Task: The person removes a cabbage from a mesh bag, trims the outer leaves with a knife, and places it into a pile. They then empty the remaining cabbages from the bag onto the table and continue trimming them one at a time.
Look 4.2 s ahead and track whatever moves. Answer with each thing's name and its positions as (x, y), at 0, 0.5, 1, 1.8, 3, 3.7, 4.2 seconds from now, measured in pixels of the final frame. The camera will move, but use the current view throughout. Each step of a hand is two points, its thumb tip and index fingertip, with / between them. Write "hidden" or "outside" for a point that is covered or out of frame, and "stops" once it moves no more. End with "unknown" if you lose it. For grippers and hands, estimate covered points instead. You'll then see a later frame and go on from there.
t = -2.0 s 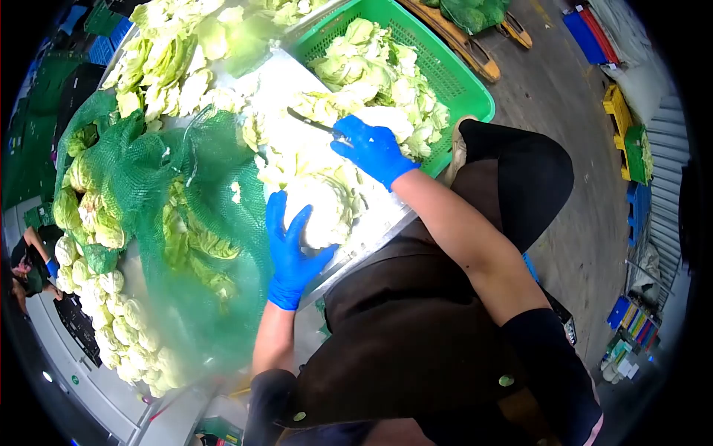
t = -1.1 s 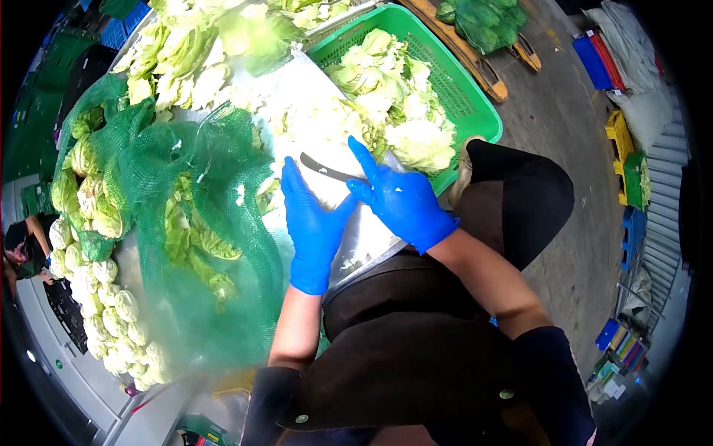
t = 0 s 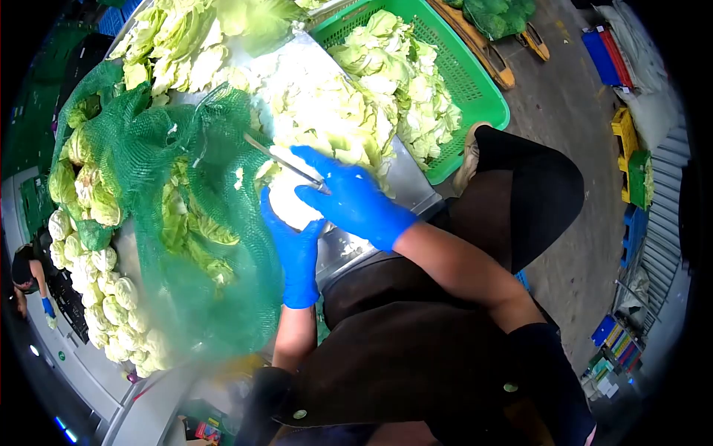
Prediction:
curved knife: (292, 167) hidden hidden (352, 142) (349, 149) (364, 132) (373, 123)
pale white cabbage: (299, 195) (301, 204) (323, 181) (336, 154) (335, 151) (337, 163) hidden
left hand: (322, 216)/(268, 189) (291, 219)/(270, 194) (334, 210)/(279, 152) (371, 169)/(305, 125) (370, 168)/(308, 124) (347, 176)/(306, 136) (397, 198)/(365, 146)
right hand: (307, 182)/(303, 143) (346, 145)/(348, 134) (333, 166)/(326, 131) (367, 164)/(380, 110) (362, 163)/(372, 121) (379, 159)/(379, 144) (365, 165)/(362, 152)

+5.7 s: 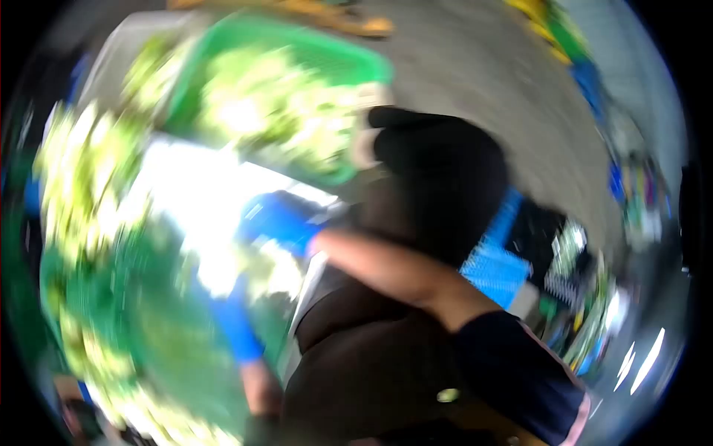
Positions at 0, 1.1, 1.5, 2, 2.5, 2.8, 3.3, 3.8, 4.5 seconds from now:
curved knife: hidden (177, 247) (197, 322) (206, 249) (215, 145) (185, 284) (220, 255) (230, 194) (255, 209)
pale white cabbage: (217, 262) (213, 277) (207, 279) (204, 290) (209, 295) (210, 287) (201, 284) (202, 285) (225, 277)
left hand: (242, 273)/(200, 263) (192, 291)/(204, 262) (198, 301)/(204, 278) (214, 303)/(187, 285) (212, 312)/(191, 294) (184, 302)/(197, 270) (179, 306)/(194, 270) (191, 311)/(191, 286) (235, 333)/(169, 288)
right hand: (252, 223)/(253, 220) (206, 278)/(183, 240) (225, 321)/(190, 304) (210, 272)/(191, 230) (235, 171)/(235, 158) (210, 287)/(183, 272) (213, 278)/(215, 262) (218, 217)/(205, 180) (253, 223)/(239, 226)

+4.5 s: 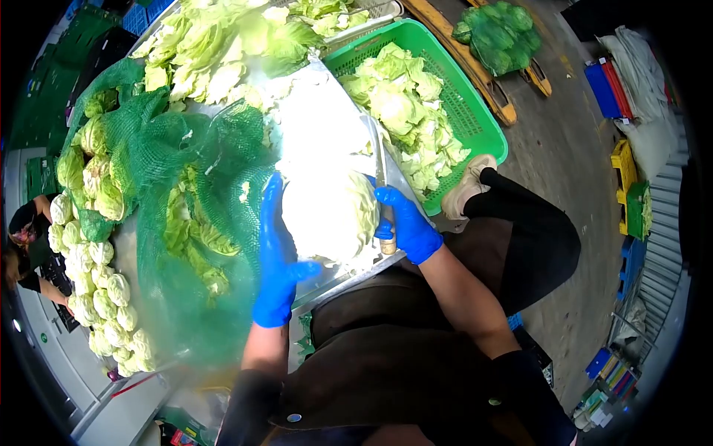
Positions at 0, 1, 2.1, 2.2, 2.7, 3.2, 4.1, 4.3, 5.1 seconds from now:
curved knife: (381, 184) (361, 192) (386, 154) (389, 148) (332, 202) (444, 196) hidden hidden (234, 257)
pale white cabbage: (328, 214) (329, 227) (316, 221) (318, 221) (316, 233) (318, 228) (276, 284) (280, 292) (231, 293)
left hand: (326, 263)/(276, 182) (316, 227)/(309, 201) (304, 234)/(294, 196) (305, 235)/(293, 194) (301, 251)/(294, 208) (290, 232)/(311, 212) (243, 306)/(254, 274) (257, 315)/(263, 268) (205, 337)/(198, 283)
right hand: (374, 193)/(352, 186) (352, 193)/(349, 184) (369, 189)/(363, 185) (372, 181)/(366, 174) (339, 225)/(345, 205) (404, 214)/(403, 203) (328, 250)/(319, 247) (342, 256)/(338, 258) (234, 294)/(226, 276)

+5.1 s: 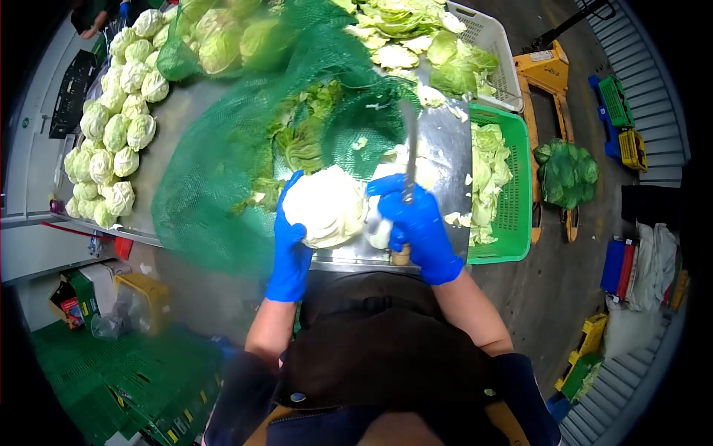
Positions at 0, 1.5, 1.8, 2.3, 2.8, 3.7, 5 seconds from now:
curved knife: (409, 178) (359, 159) (357, 161) (225, 189) (623, 255) (653, 300) hidden
pale white cabbage: (325, 206) (91, 120) (91, 120) (91, 120) hidden hidden hidden
green mesh bag with red drawstring: (273, 156) (273, 156) (273, 156) (256, 157) (475, 157) (512, 127) (501, 180)
bunch of loose green cabbage leaves: (295, 134) (295, 134) (295, 134) (295, 134) (455, 166) (479, 92) hidden
left hand: (301, 223)/(298, 176) (70, 150)/(78, 139) (142, 190)/(147, 182) (156, 192)/(160, 177) (320, 105)/(322, 79) unknown
right hand: (380, 205)/(375, 187) (337, 165)/(345, 159) (331, 171)/(339, 162) (211, 233)/(206, 185) (614, 239)/(609, 217) (645, 280)/(646, 265) (614, 261)/(612, 245)

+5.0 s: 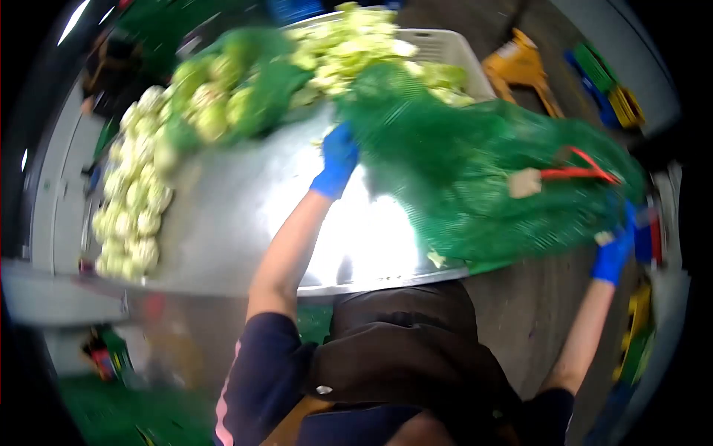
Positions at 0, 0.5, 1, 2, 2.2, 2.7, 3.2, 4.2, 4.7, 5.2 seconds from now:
curved knife: hidden hidden (250, 194) (342, 249) (412, 238) (534, 267) (472, 187) (344, 260) (516, 231) hidden
green mesh bag with red drawstring: (485, 178) (334, 157) (187, 231) (292, 210) (364, 186) (488, 179) (341, 141) (292, 233) (479, 194) (515, 150)
left hand: (354, 134)/(356, 121) (120, 156)/(116, 143) (112, 280)/(113, 275) (258, 191)/(244, 181) (337, 153)/(327, 138) (460, 138)/(458, 127) (218, 145)/(220, 131) (271, 231)/(269, 221) (474, 219)/(475, 209) (479, 205)/(486, 184)
right hand: (616, 209)/(609, 195) (540, 144)/(527, 134) (240, 189)/(243, 189) (350, 264)/(343, 242) (415, 257)/(414, 231) (522, 268)/(531, 254) (440, 188)/(453, 165) (361, 269)/(341, 241) (516, 240)/(513, 215) (515, 198)/(511, 175)

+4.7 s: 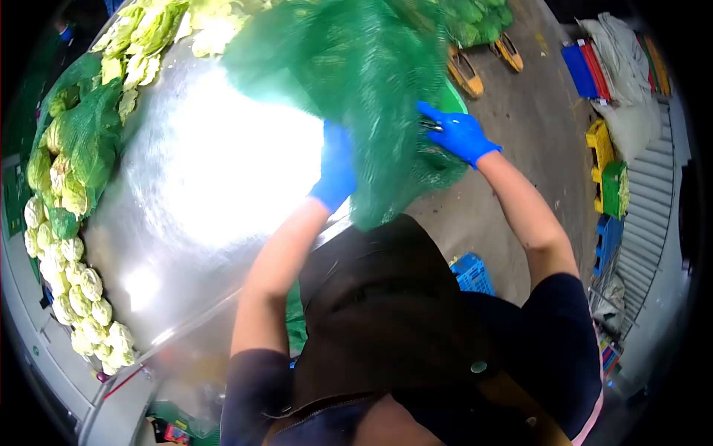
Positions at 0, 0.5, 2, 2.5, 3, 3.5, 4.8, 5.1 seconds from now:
curved knife: (429, 125) hidden (252, 154) (252, 153) (246, 155) (248, 156) (200, 71) (196, 76)
green mesh bag with red drawstring: (362, 95) (375, 30) (196, 356) hidden hidden hidden hidden hidden
green mesh bag of cabbages: (72, 145) (72, 145) (72, 145) (83, 152) (78, 173) (114, 197) (110, 161) (107, 155)
leafy green cabbage: (87, 163) (87, 163) (87, 163) (94, 160) (82, 184) (127, 205) (136, 182) (146, 198)
left hand: (363, 136)/(359, 122) (337, 151)/(343, 106) (92, 265)/(77, 273) (125, 184)/(129, 188) (141, 218)/(151, 226) (234, 259)/(234, 270) (117, 186)/(107, 181) (185, 219)/(153, 192)
right hand: (433, 135)/(418, 106) (394, 118)/(377, 77) (253, 171)/(255, 181) (258, 172)/(258, 180) (254, 177)/(256, 181) (253, 178)/(255, 182) (197, 88)/(195, 98) (189, 95)/(190, 101)

